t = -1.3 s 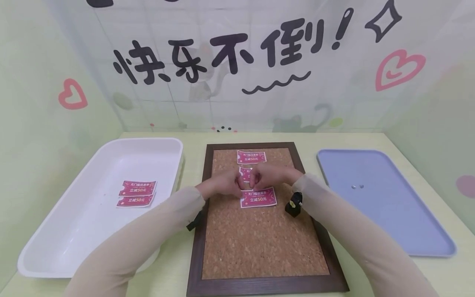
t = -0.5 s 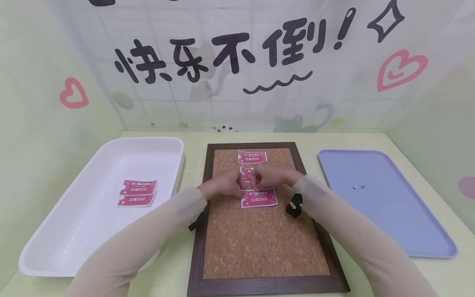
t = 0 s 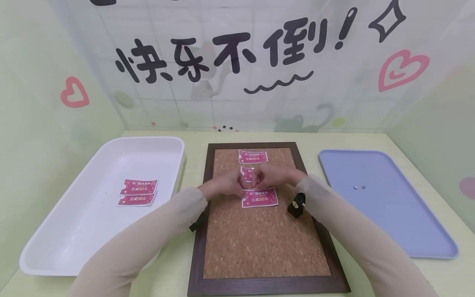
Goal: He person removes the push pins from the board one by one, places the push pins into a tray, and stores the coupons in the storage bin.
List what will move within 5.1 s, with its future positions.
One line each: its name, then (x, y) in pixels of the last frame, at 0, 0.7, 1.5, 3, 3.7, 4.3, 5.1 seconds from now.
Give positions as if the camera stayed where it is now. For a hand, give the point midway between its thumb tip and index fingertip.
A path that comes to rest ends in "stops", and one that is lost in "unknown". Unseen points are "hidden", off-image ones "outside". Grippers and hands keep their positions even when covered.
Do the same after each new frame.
pink coupon: (260, 197) (260, 197) (260, 197) (260, 197) (260, 197) (255, 195) (235, 186)
silver push pin: hidden hidden hidden hidden (255, 185) (266, 171) (291, 170)
left hand: (247, 193) (246, 192) (247, 193) (246, 193) (247, 192) (244, 187) (222, 180)
right hand: (255, 189) (256, 189) (255, 189) (256, 189) (257, 183) (267, 176) (297, 173)

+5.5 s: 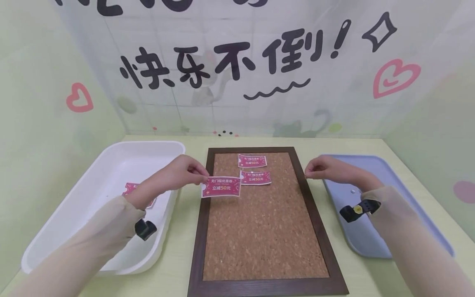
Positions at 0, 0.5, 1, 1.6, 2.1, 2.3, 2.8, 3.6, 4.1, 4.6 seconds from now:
pink coupon: (221, 186) (199, 181) (178, 178) (163, 172) (151, 166) (149, 166) (147, 170) (143, 177) stops
silver push pin: (306, 177) (318, 174) (327, 176) (340, 175) (349, 176) (351, 177) (354, 179) (357, 182) (356, 184) (353, 185)
left hand: (207, 180) (182, 175) (160, 173) (143, 168) (132, 161) (130, 162) (131, 164) (130, 169) (131, 172) (134, 172)
right hand: (309, 177) (321, 175) (331, 176) (344, 176) (352, 176) (355, 177) (358, 178) (361, 182) (359, 185) (358, 186)

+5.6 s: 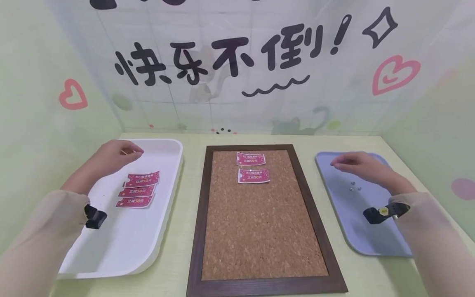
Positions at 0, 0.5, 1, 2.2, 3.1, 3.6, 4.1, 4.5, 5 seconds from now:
left hand: (142, 155) (180, 153) (210, 157) (240, 168) stops
right hand: (336, 166) (312, 168) (285, 168) (253, 167) stops

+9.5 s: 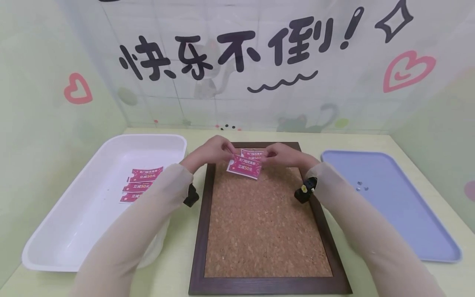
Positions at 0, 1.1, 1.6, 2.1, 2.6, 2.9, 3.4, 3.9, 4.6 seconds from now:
pink coupon: (244, 167) (197, 152) (175, 151) (156, 151) (144, 158) (145, 160) (147, 162) (149, 164) (149, 167)
silver push pin: (262, 161) (302, 158) (320, 160) (337, 160) (347, 163) (350, 165) (356, 169) (355, 172) (353, 177)
left hand: (235, 156) (181, 142) (158, 143) (137, 145) (126, 152) (128, 154) (132, 156) (135, 157) (135, 159)
right hand: (264, 162) (304, 157) (323, 159) (341, 161) (351, 162) (355, 164) (360, 168) (359, 172) (357, 177)

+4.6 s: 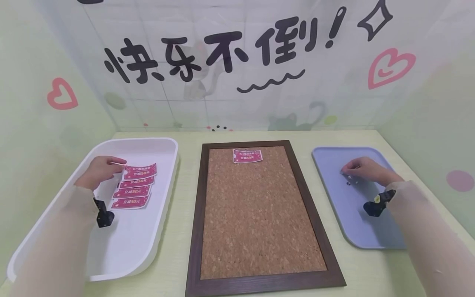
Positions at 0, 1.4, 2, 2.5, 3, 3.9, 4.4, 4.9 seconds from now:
left hand: (124, 164) (172, 142) (219, 142) (230, 149) (233, 150) (235, 154) stops
right hand: (346, 172) (305, 154) (273, 149) (257, 150) (250, 150) stops

